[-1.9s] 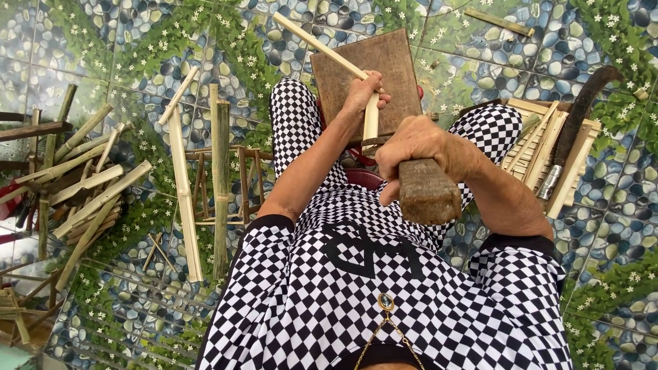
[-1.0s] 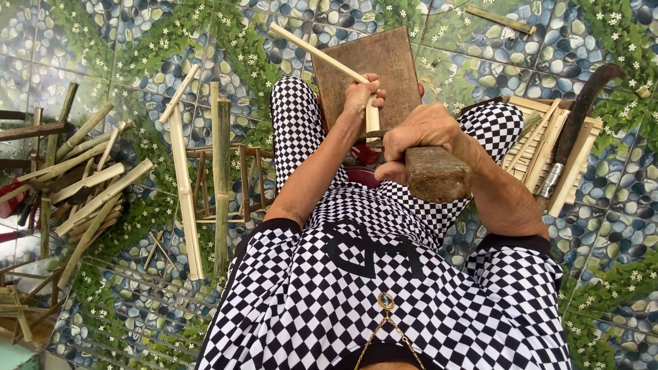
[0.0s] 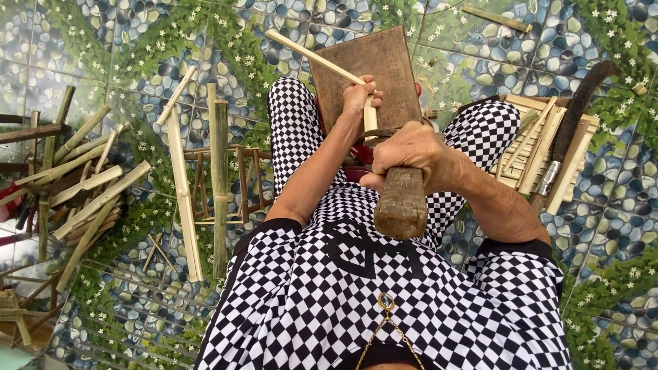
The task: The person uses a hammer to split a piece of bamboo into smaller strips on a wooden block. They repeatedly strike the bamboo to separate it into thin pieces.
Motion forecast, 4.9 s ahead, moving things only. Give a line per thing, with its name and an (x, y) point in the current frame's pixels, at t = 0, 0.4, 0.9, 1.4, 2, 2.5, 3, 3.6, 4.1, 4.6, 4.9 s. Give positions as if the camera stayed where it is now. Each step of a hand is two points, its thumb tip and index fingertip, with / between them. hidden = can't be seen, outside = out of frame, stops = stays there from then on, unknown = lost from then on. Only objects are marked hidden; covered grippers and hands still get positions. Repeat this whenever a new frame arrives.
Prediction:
claw hammer with wooden handle: (403, 173) (403, 174) (490, 134) (390, 102) (443, 115) (432, 117) (425, 148) (441, 162) (441, 162) (411, 139) (423, 130)
L-shaped bamboo piece: (355, 79) (355, 77) (340, 75) (343, 78) (331, 75) (325, 71) (334, 73) (339, 93) (342, 82) (344, 91) (347, 90)
left hand: (375, 84)/(369, 78) (378, 84)/(373, 78) (362, 66)/(357, 63) (359, 65)/(361, 63) (340, 63)/(338, 57) (336, 62)/(328, 58) (342, 61)/(339, 60) (356, 85)/(354, 86) (356, 113)/(344, 85) (374, 102)/(382, 100) (374, 105)/(383, 103)
right hand: (359, 180)/(384, 183) (361, 182)/(385, 183) (459, 138)/(461, 155) (364, 117)/(367, 97) (423, 103)/(422, 101) (467, 110)/(456, 111) (427, 147)/(418, 147) (375, 122)/(375, 121) (380, 96)/(385, 94) (401, 146)/(419, 137) (417, 150)/(433, 141)

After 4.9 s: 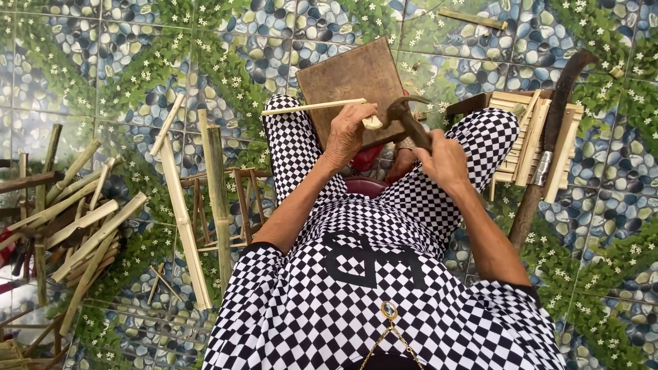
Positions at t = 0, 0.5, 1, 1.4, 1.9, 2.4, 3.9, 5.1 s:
claw hammer with wooden handle: (419, 136) (429, 149) (433, 150) (434, 153) (457, 138) (436, 142) (431, 162) (427, 170)
L-shaped bamboo piece: (339, 104) (342, 102) (341, 103) (341, 104) (338, 112) (308, 117) (358, 74) (365, 57)
left hand: (367, 116)/(377, 113) (373, 121)/(384, 115) (375, 121)/(384, 115) (375, 122)/(386, 116) (367, 114)/(374, 111) (345, 128)/(352, 112) (315, 59)/(312, 63) (317, 59)/(307, 72)
right hand: (414, 154)/(428, 143) (424, 161)/(439, 146) (430, 157)/(442, 143) (433, 159)/(442, 145) (440, 151)/(453, 140) (423, 156)/(433, 145) (416, 165)/(422, 159) (423, 172)/(432, 157)

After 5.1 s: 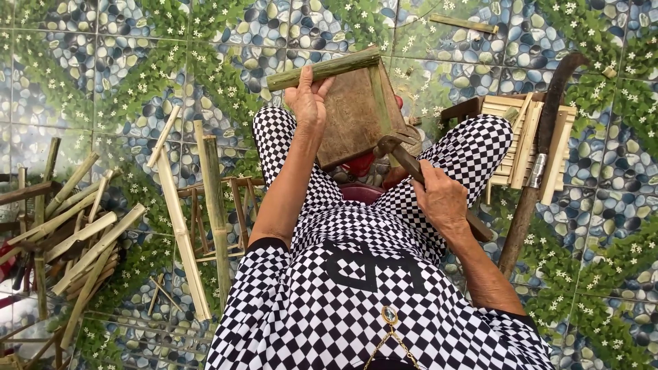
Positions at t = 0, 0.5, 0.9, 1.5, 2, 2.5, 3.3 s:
claw hammer with wooden handle: (419, 175) (420, 168) (418, 169) (397, 167) (390, 174) (390, 178) (392, 181)
L-shaped bamboo piece: (355, 65) (359, 64) (357, 57) (358, 50) stops
left hand: (308, 68)/(298, 81) (313, 73)/(308, 82) (315, 65)/(310, 76) (310, 61)/(313, 73) (313, 68)/(326, 75) (326, 61)/(325, 46) (335, 70)/(338, 52)
right hand: (415, 177)/(423, 163) (414, 179)/(425, 163) (410, 184)/(419, 170) (389, 176)/(393, 163) (378, 178)/(384, 169) (388, 162)/(398, 163) (394, 114)/(406, 120)

